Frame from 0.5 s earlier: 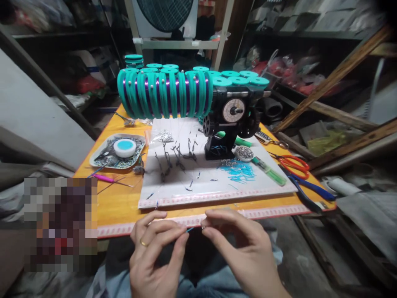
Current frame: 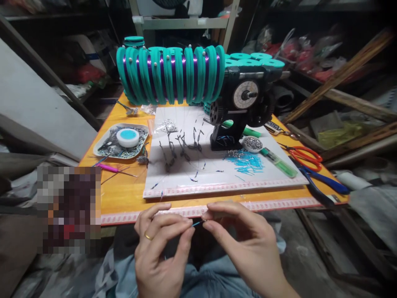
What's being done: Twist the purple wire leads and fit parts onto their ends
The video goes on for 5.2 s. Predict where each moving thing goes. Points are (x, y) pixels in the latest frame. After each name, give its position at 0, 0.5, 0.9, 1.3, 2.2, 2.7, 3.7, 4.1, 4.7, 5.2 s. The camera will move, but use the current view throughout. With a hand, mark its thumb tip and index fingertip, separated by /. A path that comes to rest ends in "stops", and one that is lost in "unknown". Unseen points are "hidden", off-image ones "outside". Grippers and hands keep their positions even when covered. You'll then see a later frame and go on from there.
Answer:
purple wire lead with blue sleeve: (196, 224) (195, 225) (194, 227) (195, 234) (193, 192) (196, 190) (209, 190) (202, 189) stops
left hand: (185, 226)/(191, 228) (182, 228)/(188, 230) (181, 228)/(188, 230) (184, 233)/(190, 236) (181, 192)/(184, 193) (183, 192)/(187, 191) (191, 194)/(195, 190) (183, 193)/(189, 190) (180, 194)/(186, 192) (181, 194)/(187, 193)
right hand: (205, 222)/(207, 212) (204, 224)/(207, 210) (201, 225)/(205, 212) (195, 238)/(198, 223) (228, 190)/(226, 183) (218, 203)/(212, 185) (235, 203)/(228, 185) (235, 205)/(228, 186) stops

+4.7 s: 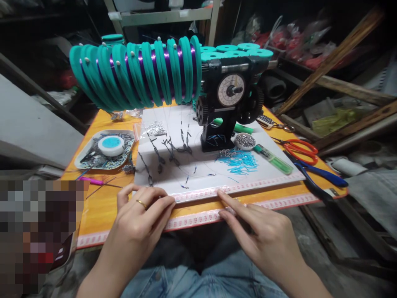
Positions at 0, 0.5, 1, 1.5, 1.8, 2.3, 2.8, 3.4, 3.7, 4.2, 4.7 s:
purple wire lead with blue sleeve: (189, 197) (190, 198) (189, 198) (187, 223) (175, 236) (168, 243) (163, 237) (151, 244) (153, 245) (162, 245) (153, 256)
left hand: (169, 205)/(175, 202) (169, 205)/(175, 204) (169, 205)/(175, 204) (168, 219)/(175, 219) (161, 235)/(168, 236) (167, 240)/(164, 235) (160, 242)/(147, 232) (149, 250)/(139, 247) (156, 247)/(156, 237) (160, 252)/(161, 262) (159, 270)/(156, 269)
right hand: (226, 212)/(221, 191) (226, 212)/(221, 190) (227, 212)/(221, 190) (213, 240)/(201, 222) (188, 239)/(177, 233) (182, 246)/(167, 249) (174, 238)/(162, 243) (159, 238)/(146, 247) (162, 238)/(150, 247) (184, 234)/(166, 230) (233, 188)/(228, 187)

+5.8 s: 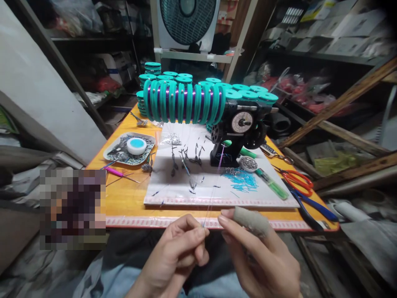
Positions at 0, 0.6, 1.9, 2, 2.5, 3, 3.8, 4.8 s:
purple wire lead with blue sleeve: (205, 220) (206, 217) (192, 206) (191, 212) (198, 213) (197, 217) (212, 221) (208, 226)
left hand: (206, 227)/(200, 240) (203, 225)/(203, 231) (183, 218)/(194, 218) (189, 221)/(196, 225) (196, 219)/(194, 230) (186, 220)/(194, 222) (213, 229)/(214, 232) (197, 230)/(208, 239)
right hand: (235, 235)/(220, 223) (232, 221)/(208, 205) (190, 189)/(181, 191) (198, 190)/(187, 190) (203, 224)/(199, 229) (196, 206)/(187, 213) (225, 242)/(214, 240) (218, 221)/(204, 227)

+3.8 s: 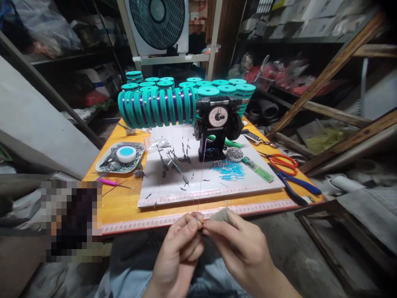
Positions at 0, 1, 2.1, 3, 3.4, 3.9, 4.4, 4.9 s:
purple wire lead with blue sleeve: (198, 212) (190, 216) (192, 214) (195, 217) stops
left hand: (198, 219)/(202, 222) (183, 222)/(191, 227) (185, 215)/(192, 222) (189, 221)/(195, 226) (195, 220)/(190, 236) (190, 224)/(198, 226) (197, 218)/(195, 233) (193, 227)/(200, 232)
right hand: (211, 229)/(201, 229) (198, 211)/(186, 217) (195, 217)/(190, 224) (191, 204)/(186, 210) (205, 223)/(194, 228) (188, 200)/(184, 207) (199, 232)/(197, 226) (192, 200)/(187, 204)

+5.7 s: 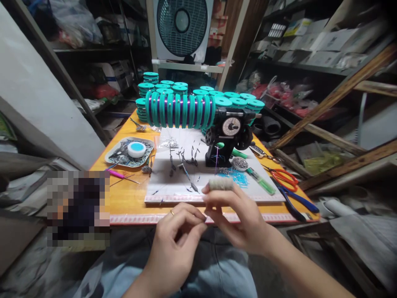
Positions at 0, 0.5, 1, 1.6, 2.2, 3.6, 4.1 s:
purple wire lead with blue sleeve: (205, 219) (201, 222) (206, 220) (208, 218) (198, 217) (200, 207) (198, 207)
left hand: (202, 222)/(204, 234) (199, 223)/(204, 228) (206, 218)/(203, 233) (200, 228)/(210, 225) (192, 218)/(198, 229) (198, 212)/(203, 210) (201, 217)/(199, 196)
right hand: (211, 210)/(202, 209) (205, 214)/(201, 222) unknown

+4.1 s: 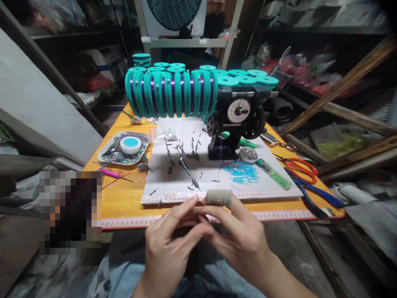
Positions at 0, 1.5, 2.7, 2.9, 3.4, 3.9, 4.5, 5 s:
purple wire lead with blue sleeve: (200, 212) (191, 236) (181, 229) (180, 231) (189, 240) (191, 249) (160, 252) (170, 247)
left hand: (204, 222)/(200, 200) (188, 237)/(188, 237) unknown
right hand: (204, 220)/(197, 212) (206, 233)/(196, 238) (195, 234)/(185, 231) (194, 236)/(186, 231) (203, 240)/(195, 238) (207, 245)/(196, 250) (175, 257)/(161, 260) (185, 245)/(173, 249)

